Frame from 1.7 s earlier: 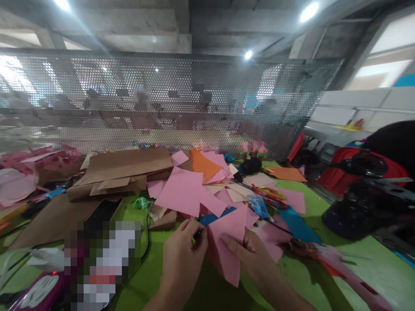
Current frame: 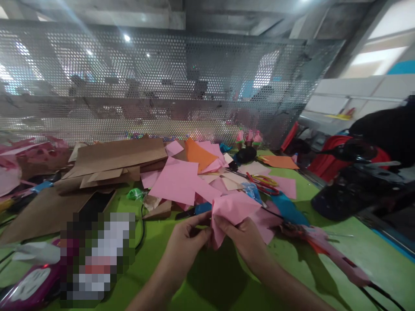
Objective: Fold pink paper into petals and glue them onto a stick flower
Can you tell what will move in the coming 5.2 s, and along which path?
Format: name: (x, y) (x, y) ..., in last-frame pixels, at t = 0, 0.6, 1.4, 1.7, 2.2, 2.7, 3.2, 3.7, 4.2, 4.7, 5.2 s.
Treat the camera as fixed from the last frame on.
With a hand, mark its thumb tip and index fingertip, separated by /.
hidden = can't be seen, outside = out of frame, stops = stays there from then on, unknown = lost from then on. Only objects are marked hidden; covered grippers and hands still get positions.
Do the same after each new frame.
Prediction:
pink paper sheet: (231, 213) (232, 221) (224, 228) (225, 221) (225, 215) (230, 214) (232, 214) (232, 212) (228, 213) (221, 210) (233, 229)
left hand: (214, 231)/(216, 213) (211, 226)/(212, 209) (202, 218)/(206, 225) (205, 217)/(207, 218) (207, 222)/(209, 216) (214, 228)/(214, 219) (212, 226)/(213, 216) (218, 238)/(214, 213) (201, 235)/(205, 207) (191, 227)/(189, 199) (194, 236)/(198, 205)
right hand: (214, 214)/(213, 217) (218, 224)/(215, 218) (211, 233)/(205, 228) (211, 225)/(210, 234) (214, 223)/(208, 218) (210, 223)/(208, 226) (211, 222)/(212, 232) (212, 221)/(210, 223) (228, 210)/(221, 210) (244, 207)/(244, 187) (237, 216)/(229, 211)

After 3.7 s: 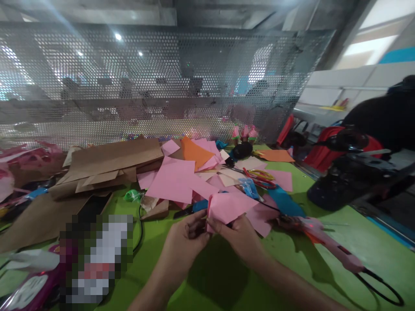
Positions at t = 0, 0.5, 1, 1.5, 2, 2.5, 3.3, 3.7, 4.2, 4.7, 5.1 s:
pink paper sheet: (229, 207) (225, 209) (217, 207) (230, 225) (224, 220) (218, 233) (223, 226) (221, 229) (221, 230) (222, 230) (224, 236)
left hand: (215, 235)/(211, 210) (199, 232)/(202, 204) (189, 225)/(187, 197) (192, 234)/(195, 203) (186, 229)/(190, 199) (185, 227)/(194, 198) (193, 221)/(196, 224) (193, 221)/(199, 222) (203, 220)/(200, 219) (203, 215)/(205, 214) (204, 213)/(206, 215)
right hand: (209, 218)/(207, 220) (224, 206)/(218, 206) (239, 202)/(240, 183) (233, 211)/(225, 207) (229, 207)/(222, 199) (213, 229)/(209, 214) (219, 216)/(215, 211) (219, 215)/(212, 211) (217, 215)/(216, 214) (215, 210)/(213, 208) (212, 210)/(211, 211)

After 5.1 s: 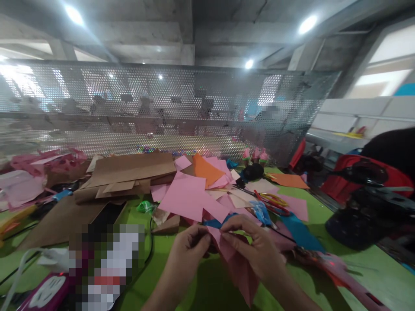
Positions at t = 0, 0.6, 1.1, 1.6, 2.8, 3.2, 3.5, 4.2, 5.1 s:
left hand: (216, 234)/(217, 237) (219, 236)/(216, 237) (215, 232)/(213, 236) (214, 231)/(213, 236) (216, 235)/(213, 243) (207, 229)/(206, 238) (214, 244)/(219, 243) (211, 245)/(216, 251) (211, 247)/(217, 254)
right hand: (223, 232)/(223, 232) (223, 235)/(219, 231) (221, 236)/(219, 235) (223, 236)/(217, 234) (219, 237)/(218, 243) (224, 237)/(223, 240) (220, 243)/(221, 248) (225, 240)/(227, 245) (224, 243)/(225, 243)

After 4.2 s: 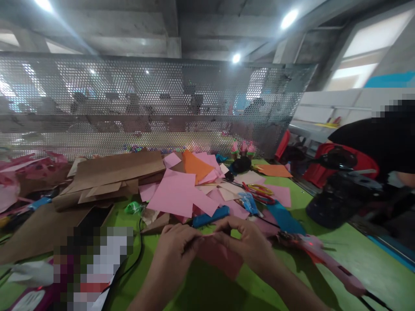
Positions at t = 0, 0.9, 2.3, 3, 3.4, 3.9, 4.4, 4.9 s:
pink paper sheet: (219, 254) (222, 256) (223, 252) (224, 254) (222, 257) (218, 256) (205, 229) (207, 229)
left hand: (201, 239)/(205, 244) (201, 241)/(206, 247) (188, 231)/(190, 238) (189, 232)/(192, 239) (193, 231)/(200, 228) (202, 240)/(207, 243) (188, 220)/(191, 229) (189, 219)/(193, 214)
right hand: (213, 233)/(215, 237) (211, 236)/(213, 236) (214, 231)/(220, 239) (214, 233)/(219, 240) (212, 235)/(217, 244) (212, 236)/(215, 238) (226, 219)/(222, 208) (214, 235)/(213, 209)

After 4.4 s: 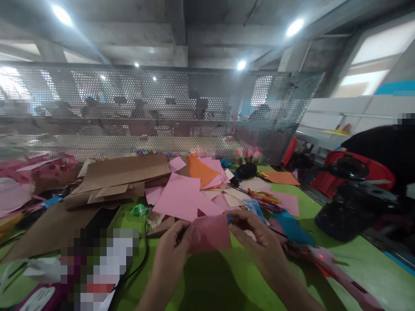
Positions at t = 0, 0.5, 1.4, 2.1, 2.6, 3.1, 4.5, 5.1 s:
pink paper sheet: (210, 234) (212, 235) (226, 254) (224, 259) (226, 263) (219, 256) (216, 246) (212, 239)
left hand: (194, 225)/(196, 233) (195, 224)/(198, 219) (210, 233)/(214, 235) (213, 235)/(218, 236) (216, 238)/(222, 240) (205, 229)/(210, 228) (203, 232)/(206, 225) (206, 232)/(206, 224)
right hand: (232, 225)/(228, 213) (220, 241)/(218, 215) (230, 230)/(224, 233) (228, 238)/(218, 237) (229, 239)/(217, 238) (229, 240)/(213, 231) (213, 255)/(208, 228) (216, 244)/(207, 233)

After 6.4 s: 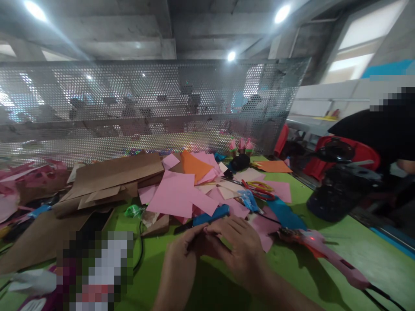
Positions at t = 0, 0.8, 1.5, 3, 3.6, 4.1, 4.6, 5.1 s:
pink paper sheet: (207, 244) (205, 248) (194, 239) (186, 233) (195, 236) (201, 241) (202, 240) (210, 248)
left hand: (203, 243)/(207, 226) (202, 230)/(203, 228) (187, 221)/(186, 222) (176, 216)/(174, 219) (187, 219)/(186, 221) (195, 225)/(195, 226) (202, 233)/(203, 235) (203, 244)/(205, 244)
right hand: (209, 233)/(207, 234) (211, 232)/(205, 230) (216, 221)/(215, 228) (228, 210)/(227, 217) (217, 223)/(216, 229) (205, 236)/(204, 233) (206, 234)/(205, 236) (206, 233)/(206, 236)

